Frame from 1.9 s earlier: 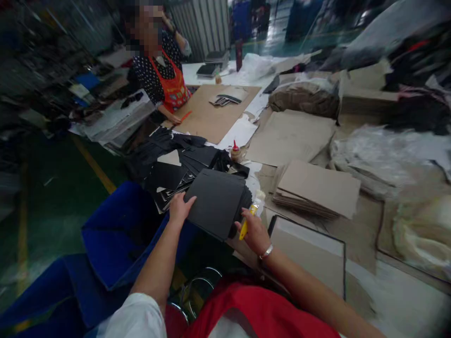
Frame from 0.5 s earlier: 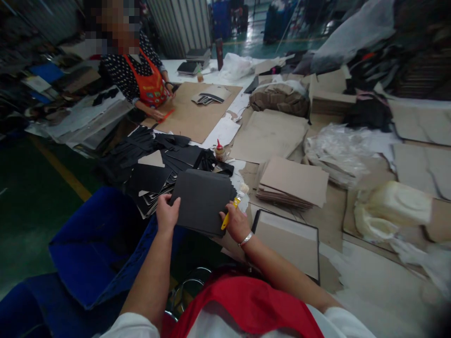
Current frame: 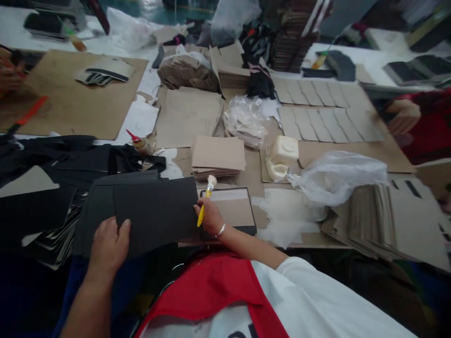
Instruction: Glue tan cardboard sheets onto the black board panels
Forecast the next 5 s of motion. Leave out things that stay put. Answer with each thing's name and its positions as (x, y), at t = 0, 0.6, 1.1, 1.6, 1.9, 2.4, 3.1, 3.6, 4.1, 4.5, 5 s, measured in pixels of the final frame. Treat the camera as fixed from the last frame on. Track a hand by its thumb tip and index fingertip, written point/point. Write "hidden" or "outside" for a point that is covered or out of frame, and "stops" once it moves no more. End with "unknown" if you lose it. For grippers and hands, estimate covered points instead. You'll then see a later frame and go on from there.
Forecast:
yellow-handled glue brush: (206, 201) (257, 201) (246, 147) (216, 136) (229, 131) (258, 159) (249, 159) (255, 164) (277, 199) (261, 203) (260, 201)
black board panel: (156, 215) (228, 209) stops
tan cardboard sheet: (218, 153) (218, 153) (218, 153) (218, 153) (218, 153) (218, 153) (217, 144) (211, 147) (240, 201) (228, 207) (228, 207)
left hand: (126, 221)/(126, 224) (206, 211)/(200, 216) (232, 174)/(234, 164) (231, 167)/(231, 166) (233, 168)/(232, 165) (233, 169)/(230, 163) (224, 152)/(223, 155) (191, 159)/(195, 165) (213, 208)/(213, 212) (205, 220)/(205, 226) (205, 219)/(203, 227)
right hand: (196, 206)/(196, 203) (251, 206)/(253, 203) (240, 144)/(237, 145) (209, 137)/(209, 141) (225, 129)/(225, 134) (253, 156)/(252, 161) (244, 165)/(240, 161) (244, 162)/(247, 161) (267, 202)/(268, 200) (252, 204)/(253, 203) (250, 203)/(252, 202)

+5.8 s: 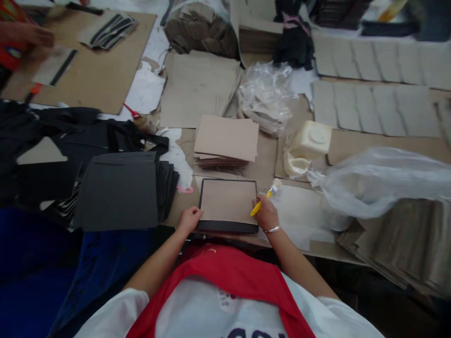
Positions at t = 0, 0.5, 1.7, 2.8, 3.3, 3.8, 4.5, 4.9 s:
yellow-handled glue brush: (264, 199) (262, 199) (240, 186) (297, 216) (269, 195) (257, 181) (238, 195) (256, 193)
thin white strip: hidden hidden hidden (282, 209) (236, 197) (225, 186) (229, 187) (229, 187)
left hand: (201, 211)/(199, 217) (200, 211)/(199, 217) (235, 220)/(238, 210) (276, 207)/(276, 208) (220, 194)/(219, 188) (207, 186)/(202, 180) (227, 206)/(226, 189) (162, 208)/(162, 203)
right hand: (253, 202)/(254, 200) (252, 201)/(254, 199) (236, 183)/(235, 185) (287, 219)/(286, 213) (259, 198)/(260, 193) (246, 186)/(250, 179) (234, 203)/(230, 198) (244, 199)/(244, 192)

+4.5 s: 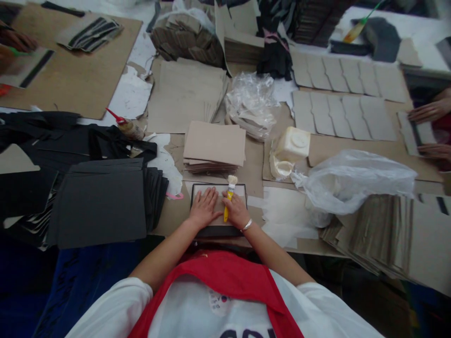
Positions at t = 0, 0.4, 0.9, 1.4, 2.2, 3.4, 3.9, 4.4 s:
yellow-handled glue brush: (229, 198) (246, 195) (161, 202) (210, 201) (270, 206) (253, 192) (266, 189) (207, 126)
black board panel: (99, 206) (99, 206) (106, 205) (148, 208) (218, 211) stops
left hand: (219, 209)/(217, 192) (152, 215)/(151, 210) (70, 207)/(54, 211) (108, 212)/(103, 210) (219, 237)/(221, 222) (216, 237)/(222, 229) (225, 221)/(226, 213) (229, 173)/(225, 156)
right hand: (225, 206)/(221, 201) (234, 202)/(235, 194) (151, 210)/(151, 202) (196, 210)/(198, 205) (266, 206)/(264, 196) (251, 189)/(250, 191) (260, 186)/(257, 185) (202, 125)/(202, 127)

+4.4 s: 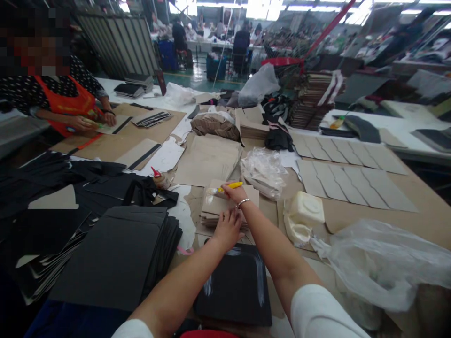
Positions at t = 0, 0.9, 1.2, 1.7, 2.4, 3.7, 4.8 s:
yellow-handled glue brush: (227, 188) (284, 228) (276, 217) (278, 224) (273, 270) (270, 269) (284, 270)
tan cardboard sheet: (230, 199) (230, 199) (232, 201) (234, 202) (233, 273) stops
left hand: (243, 234)/(241, 215) (244, 223)/(240, 214) (245, 218)/(241, 215) (211, 224)/(206, 222) (202, 294)/(199, 304) (202, 290)/(195, 303) (204, 290)/(197, 289)
right hand: (222, 186)/(222, 188) (280, 227)/(275, 221) (270, 216)/(268, 210) (265, 222)/(268, 219) (263, 271)/(264, 270) (259, 271)/(262, 269) (269, 271)/(275, 266)

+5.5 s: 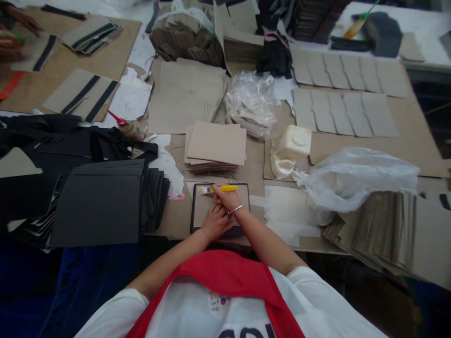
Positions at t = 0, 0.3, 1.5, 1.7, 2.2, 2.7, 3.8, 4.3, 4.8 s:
yellow-handled glue brush: (219, 190) (254, 191) (268, 202) (260, 193) (251, 183) (258, 184) (251, 207) (244, 202) (245, 213)
black board panel: (98, 208) (98, 208) (98, 208) (98, 208) (98, 208) (98, 208) (111, 204) (97, 208) (190, 214)
thin white strip: hidden hidden (233, 206) (225, 199) (220, 191) (219, 191) (229, 187) stops
left hand: (233, 223)/(233, 213) (233, 223)/(234, 214) (233, 207)/(231, 210) (212, 198)/(210, 200) (202, 189)/(198, 195) (204, 190)/(198, 185) (80, 209)/(53, 208) (65, 212)/(43, 218) (154, 220)/(151, 222)
right hand: (215, 186)/(214, 188) (248, 187)/(247, 189) (261, 206)/(261, 203) (251, 195)/(251, 193) (240, 187)/(243, 183) (244, 188)/(248, 182) (236, 211)/(243, 200) (228, 209)/(233, 200) (229, 217)/(234, 209)

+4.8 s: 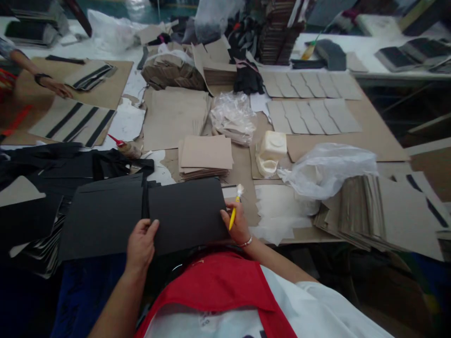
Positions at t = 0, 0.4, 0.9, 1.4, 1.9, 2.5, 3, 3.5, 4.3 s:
yellow-handled glue brush: (235, 207) (246, 203) (289, 169) (281, 177) (290, 173) (196, 143) (213, 131) hidden hidden
black board panel: (187, 215) (216, 212) stops
left hand: (155, 222)/(152, 226) (195, 215)/(188, 213) (204, 215)/(193, 202) unknown
right hand: (222, 213)/(226, 205) (239, 206)/(242, 203) (283, 165)/(280, 167) (278, 177)/(274, 175) (286, 170)/(284, 173) (191, 141)/(193, 146) (210, 128)/(211, 133) unknown

